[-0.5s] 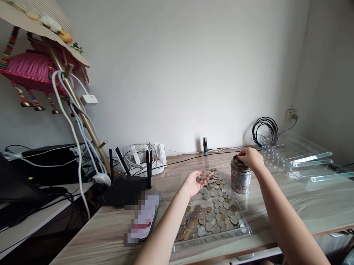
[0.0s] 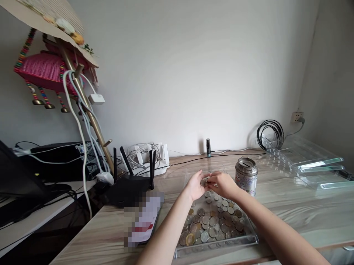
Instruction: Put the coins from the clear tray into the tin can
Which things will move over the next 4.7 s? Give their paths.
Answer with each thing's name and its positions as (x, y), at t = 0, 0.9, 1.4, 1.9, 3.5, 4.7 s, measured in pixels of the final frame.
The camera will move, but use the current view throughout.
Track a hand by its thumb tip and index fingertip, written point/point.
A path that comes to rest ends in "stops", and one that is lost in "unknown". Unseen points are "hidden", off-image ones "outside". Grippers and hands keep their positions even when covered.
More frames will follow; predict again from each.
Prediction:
left hand: (203, 170)/(211, 174) (201, 169)/(211, 172) (202, 167)/(214, 170) (210, 178)/(212, 178) (209, 240)/(209, 230) (211, 228)/(210, 222)
right hand: (211, 186)/(209, 187) (236, 159)/(235, 158) (215, 177)/(213, 177) (245, 157)/(245, 157) (227, 246)/(215, 225) (219, 228)/(222, 223)

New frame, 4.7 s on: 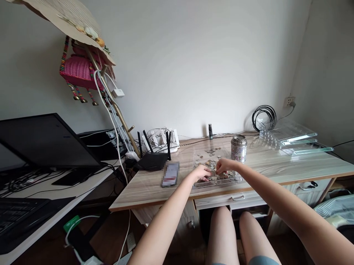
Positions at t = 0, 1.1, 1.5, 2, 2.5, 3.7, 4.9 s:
handful of coins: hidden (200, 163) (200, 161) (208, 154) (208, 153) (209, 153) (206, 152)
left hand: (212, 174)/(211, 172) (200, 160)/(200, 158) (202, 157)/(202, 157) (211, 147)/(212, 150) (210, 150)/(211, 150) (213, 148)/(214, 151) (211, 146)/(212, 147)
right hand: (217, 174)/(219, 173) (216, 184)/(214, 178) (212, 185)/(210, 184) (209, 146)/(210, 147) (236, 135)/(238, 136) (214, 147)/(214, 149) (210, 148)/(210, 151)

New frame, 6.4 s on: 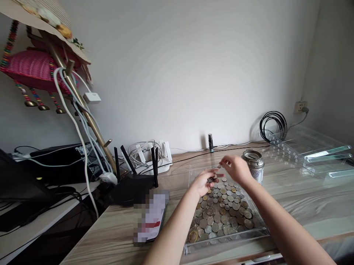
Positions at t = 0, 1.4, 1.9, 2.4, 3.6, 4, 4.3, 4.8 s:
left hand: (216, 175)/(219, 171) (215, 172)/(220, 175) (216, 173)/(220, 176) (213, 172)/(217, 172) (211, 170)/(217, 172) stops
right hand: (224, 162)/(224, 164) (220, 167)/(220, 169) (253, 151)/(254, 153) (250, 153)/(251, 154) (246, 150)/(245, 151) (244, 150)/(243, 148) (213, 183)/(213, 182) (236, 152)/(236, 153)

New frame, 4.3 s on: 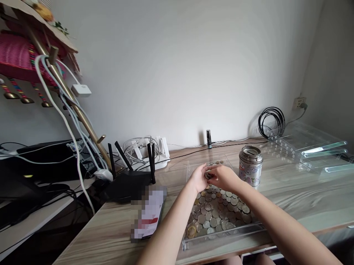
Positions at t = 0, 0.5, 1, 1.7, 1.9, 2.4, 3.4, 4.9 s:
left hand: (208, 164)/(214, 166) (209, 166)/(216, 168) (210, 167)/(215, 168) (210, 167)/(215, 168) (208, 165)/(215, 167) (206, 162)/(214, 166) (205, 161)/(215, 164) (212, 169)/(215, 169)
right hand: (211, 180)/(211, 178) (236, 149)/(236, 150) (251, 150)/(253, 150) (250, 149)/(252, 149) (247, 143)/(246, 143) (213, 173)/(212, 176) (240, 147)/(238, 146) (245, 220)/(231, 204)

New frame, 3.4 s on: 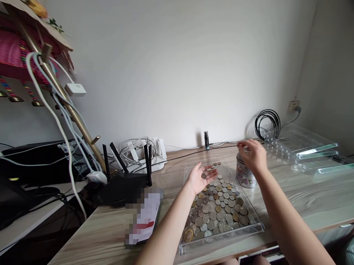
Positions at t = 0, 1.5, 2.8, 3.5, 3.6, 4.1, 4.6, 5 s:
left hand: (203, 163)/(213, 166) (210, 171)/(213, 171) (215, 178)/(217, 179) (216, 173)/(221, 188) (215, 171)/(221, 186) (209, 170)/(214, 174) (212, 171)/(214, 175) (210, 168)/(212, 174)
right hand: (238, 149)/(236, 148) (242, 222)/(229, 206) (256, 220)/(252, 222) (221, 189)/(221, 188) (214, 181)/(216, 183) (219, 157)/(218, 157) (246, 150)/(247, 150) (211, 171)/(211, 172)

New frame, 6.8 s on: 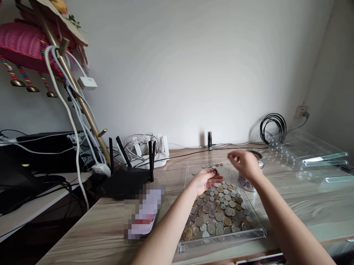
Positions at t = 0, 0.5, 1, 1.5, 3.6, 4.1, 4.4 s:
left hand: (216, 173)/(218, 174) (213, 171)/(217, 172) (211, 165)/(218, 170) (210, 163)/(220, 168) (241, 232)/(244, 226) (242, 232)/(243, 231) (235, 223)/(235, 219)
right hand: (231, 157)/(228, 155) (243, 150)/(241, 147) (243, 150)/(241, 148) (228, 159)/(224, 159) (258, 230)/(250, 227) (256, 231)/(250, 229) (251, 230)/(248, 226)

